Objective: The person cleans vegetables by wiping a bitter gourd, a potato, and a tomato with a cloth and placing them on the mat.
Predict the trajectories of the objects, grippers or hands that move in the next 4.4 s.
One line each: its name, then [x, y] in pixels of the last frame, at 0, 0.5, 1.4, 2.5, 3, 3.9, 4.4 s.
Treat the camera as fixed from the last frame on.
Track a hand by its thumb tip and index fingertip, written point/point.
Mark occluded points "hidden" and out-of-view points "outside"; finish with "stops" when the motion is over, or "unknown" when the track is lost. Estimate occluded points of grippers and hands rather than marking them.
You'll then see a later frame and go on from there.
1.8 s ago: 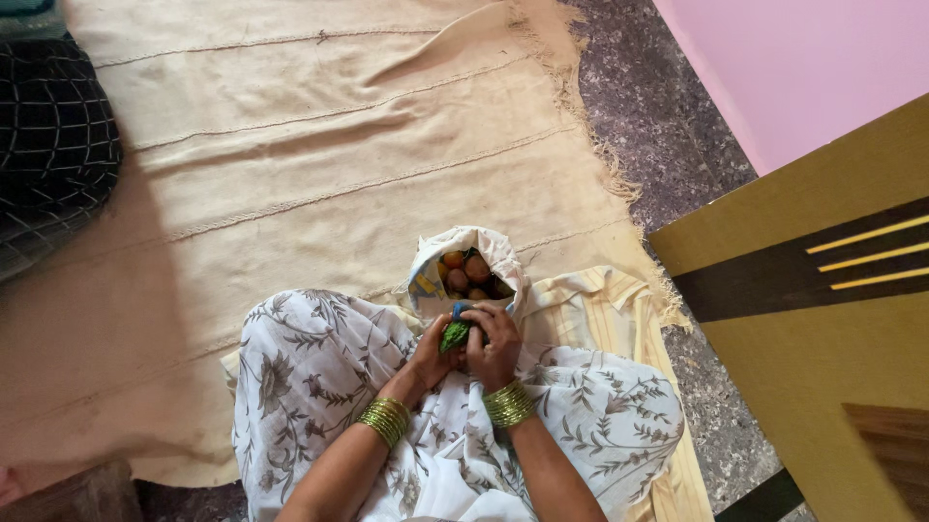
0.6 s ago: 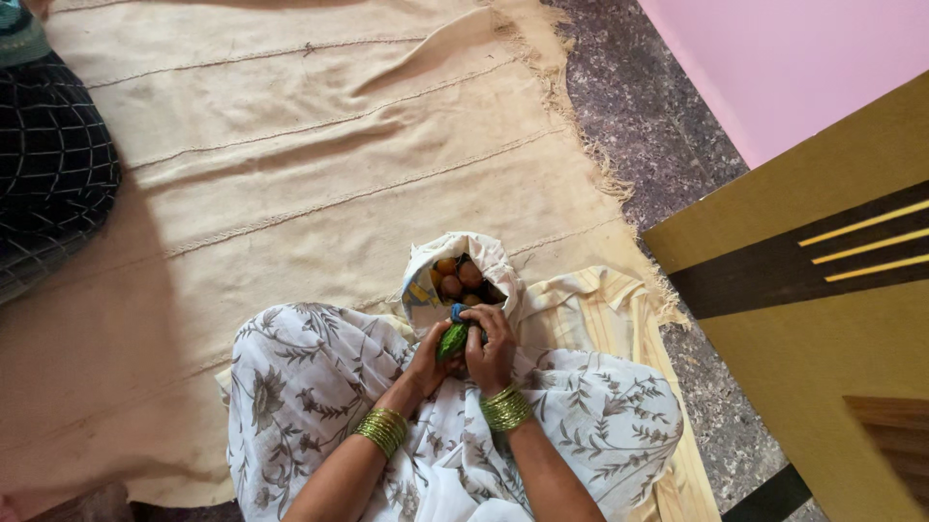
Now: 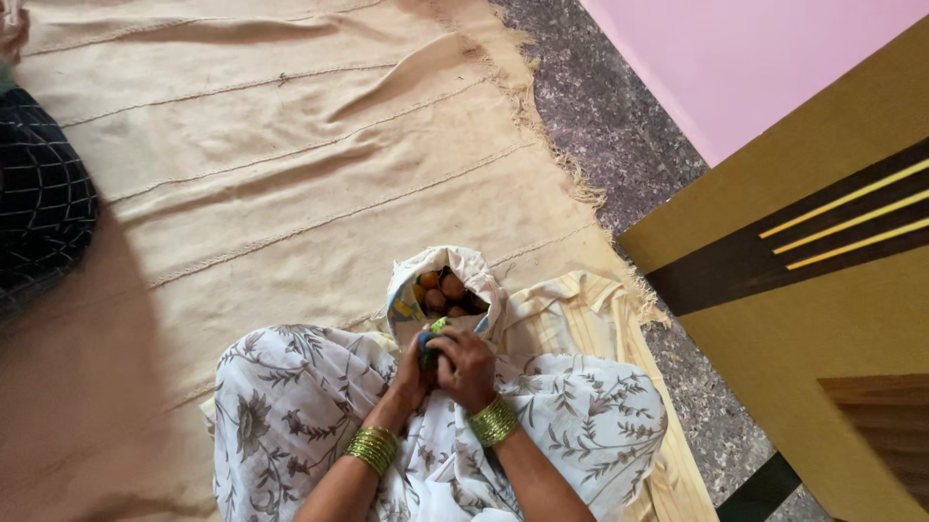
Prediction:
green bitter gourd: [437, 329] [426, 334] [439, 357] [429, 334] [442, 354] stops
small blue cloth: [427, 345] [413, 356] [445, 330] [422, 342] [449, 325] [442, 327] [447, 332]
right hand: [440, 356]/[429, 346] [430, 371]/[419, 363] [459, 346]/[449, 335] [442, 358]/[432, 347] [462, 340]/[454, 330] [459, 346]/[449, 335] [457, 348]/[450, 339]

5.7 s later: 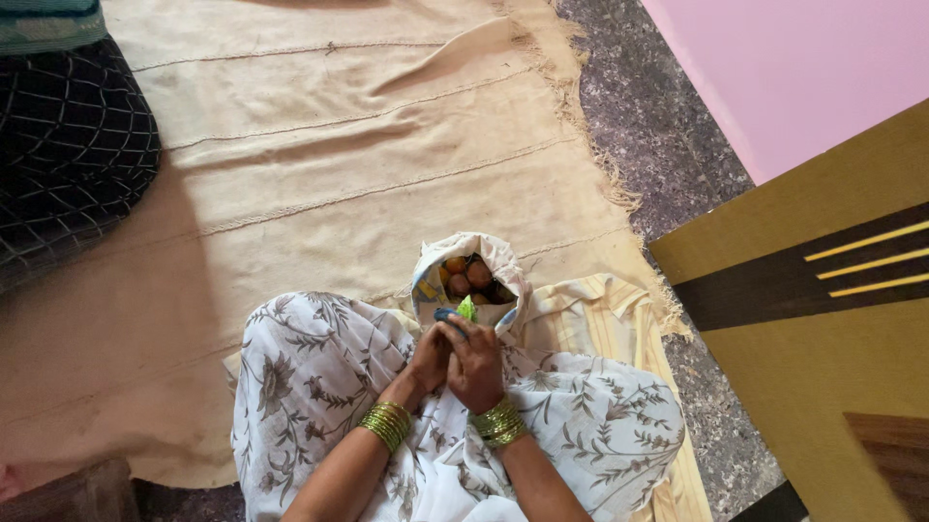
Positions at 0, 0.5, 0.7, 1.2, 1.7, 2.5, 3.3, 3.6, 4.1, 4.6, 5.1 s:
green bitter gourd: [464, 312] [465, 327] [466, 333] [460, 340] [452, 339] [460, 312] [456, 315] [464, 338] [458, 336] [469, 341] [456, 340]
small blue cloth: [446, 315] [455, 316] [466, 311] [461, 312] [457, 318] [434, 332] [439, 332] [472, 312] [469, 314] [480, 315] [456, 319]
right hand: [453, 353]/[437, 324] [469, 339]/[456, 314] [481, 334]/[469, 310] [476, 335]/[463, 311] [472, 321]/[467, 296] [454, 353]/[442, 327] [462, 350]/[445, 335] [490, 330]/[477, 311] [486, 331]/[473, 311] [493, 337]/[479, 315] [473, 338]/[460, 319]

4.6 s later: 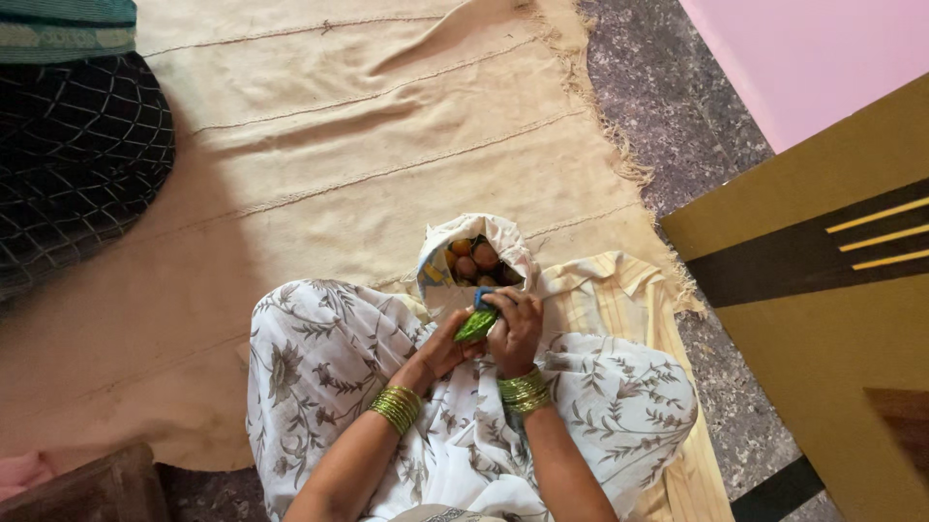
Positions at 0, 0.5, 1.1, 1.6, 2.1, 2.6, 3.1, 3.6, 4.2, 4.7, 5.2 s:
green bitter gourd: [475, 325] [461, 323] [475, 302] [466, 322] [467, 322] [469, 298] [466, 309] [459, 318] [456, 308] [473, 324] [469, 309]
small blue cloth: [483, 299] [459, 304] [456, 321] [472, 299] [483, 302] [450, 318] [443, 323] [467, 306] [456, 314] [480, 301] [465, 322]
left hand: [460, 306]/[479, 318] [451, 303]/[472, 310] [450, 304]/[471, 310] [456, 302]/[473, 308] [459, 303]/[478, 295] [452, 298]/[472, 287] [449, 303]/[469, 306] [453, 300]/[475, 307] [446, 297]/[466, 298] [460, 307]/[478, 301] [455, 303]/[475, 307]
right hand: [497, 320]/[482, 299] [477, 323]/[462, 305] [477, 331]/[464, 313] [495, 315]/[477, 289] [474, 312]/[482, 296] [460, 327]/[458, 308] [460, 335]/[448, 317] [482, 325]/[472, 307] [475, 331]/[463, 314] [494, 313]/[486, 293] [463, 325]/[466, 311]

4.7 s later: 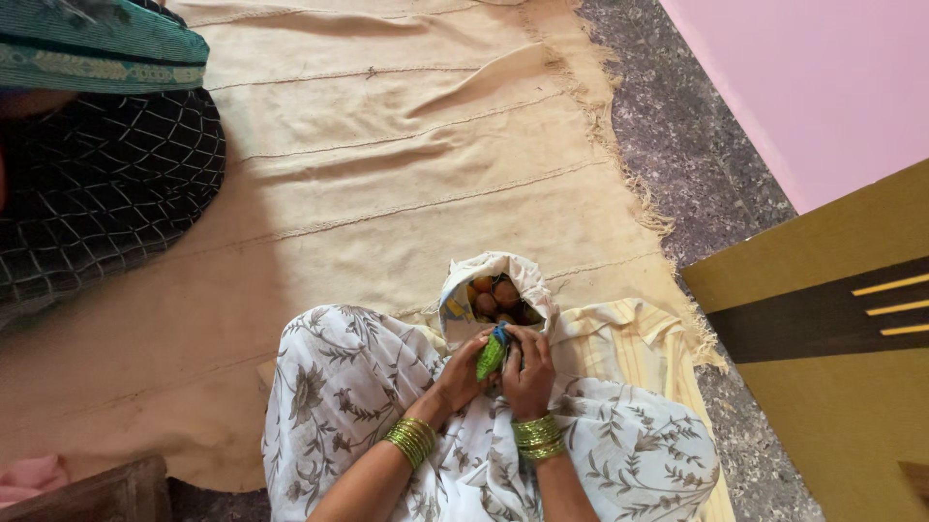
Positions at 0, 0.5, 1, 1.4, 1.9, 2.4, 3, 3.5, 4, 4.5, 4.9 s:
green bitter gourd: [491, 357] [487, 342] [481, 336] [493, 364] [471, 337] [490, 362] [465, 337] [494, 363] [480, 337] [496, 365] [477, 331]
small blue cloth: [501, 334] [485, 353] [479, 362] [518, 338] [474, 368] [514, 342] [467, 371] [518, 339] [472, 363] [518, 340] [474, 357]
left hand: [479, 339]/[496, 334] [474, 335]/[494, 340] [470, 330]/[484, 334] [485, 340]/[503, 340] [460, 327]/[480, 338] [488, 340]/[505, 350] [456, 324]/[476, 332] [491, 337]/[507, 340] [466, 329]/[490, 327] [491, 340]/[507, 336] [462, 325]/[480, 327]
right hand: [513, 346]/[507, 326] [482, 357]/[486, 343] [472, 359]/[479, 347] [509, 335]/[517, 326] [469, 366]/[474, 353] [507, 338]/[514, 330] [460, 369]/[468, 357] [509, 337]/[518, 331] [467, 363]/[471, 350] [510, 335]/[517, 329] [469, 356]/[476, 344]

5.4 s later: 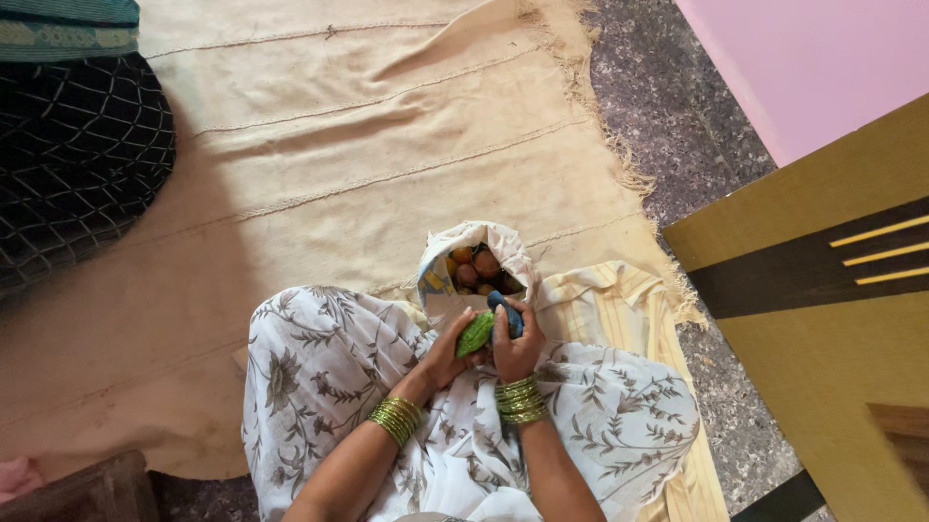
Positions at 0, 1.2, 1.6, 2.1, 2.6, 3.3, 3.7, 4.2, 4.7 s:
green bitter gourd: [475, 334] [394, 182] [381, 190] [392, 198] [383, 206] stops
small blue cloth: [507, 312] [504, 313] [499, 309] [496, 317] [491, 319] [534, 303] [582, 314] [610, 343] [733, 438]
white vegetable bag: [476, 274] [476, 274] [476, 274] [476, 274] [476, 274] [492, 279] [543, 295] [555, 308] [555, 308]
left hand: [470, 314]/[490, 317] [403, 176]/[394, 170] [396, 198]/[373, 183] [403, 206]/[373, 180] [427, 218]/[405, 193] [465, 252]/[465, 244] [509, 251]/[517, 232] [548, 313]/[549, 294] [582, 328]/[579, 316]
right hand: [498, 309]/[505, 304] [498, 310]/[505, 301] [493, 307]/[500, 298] [489, 317]/[496, 308] [483, 317]/[491, 308] [533, 295]/[543, 298] [581, 307]/[596, 309] [609, 334]/[624, 326] [736, 424]/[743, 424]

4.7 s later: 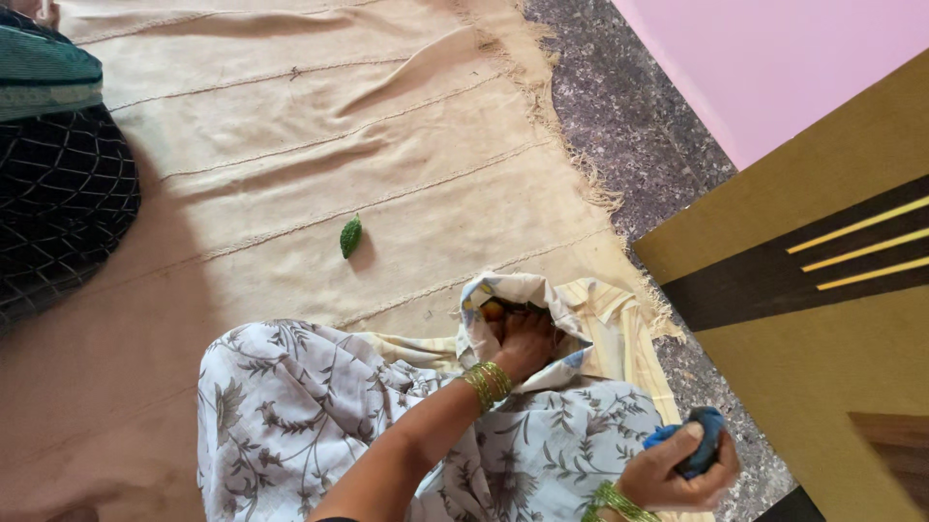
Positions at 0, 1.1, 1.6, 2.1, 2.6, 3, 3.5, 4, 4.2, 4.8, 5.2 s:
small blue cloth: [697, 439] [500, 311] [451, 309] [437, 324] [412, 326] [450, 310] [444, 311] [446, 309] [465, 307] [435, 301] [411, 306]
pale yellow potato: hidden [422, 289] [452, 296] [443, 305] [430, 303] [437, 320] [432, 318] [439, 326] [444, 317] [429, 315] hidden
left hand: [557, 338]/[555, 325] [413, 293]/[426, 280] [432, 312]/[440, 290] [420, 293]/[448, 303] [410, 299]/[438, 309] [423, 318]/[437, 302] [417, 314]/[435, 298] [430, 330]/[446, 304] [432, 332]/[453, 302] [426, 311]/[443, 297] [415, 309]/[429, 300]
right hand: [696, 425]/[708, 424] [512, 311]/[515, 295] [455, 322]/[451, 305] [445, 334]/[437, 316] [428, 338]/[423, 319] [452, 319]/[452, 301] [446, 317]/[447, 296] [449, 319]/[451, 297] [462, 314]/[471, 290] [438, 315]/[442, 289] [425, 330]/[416, 297]

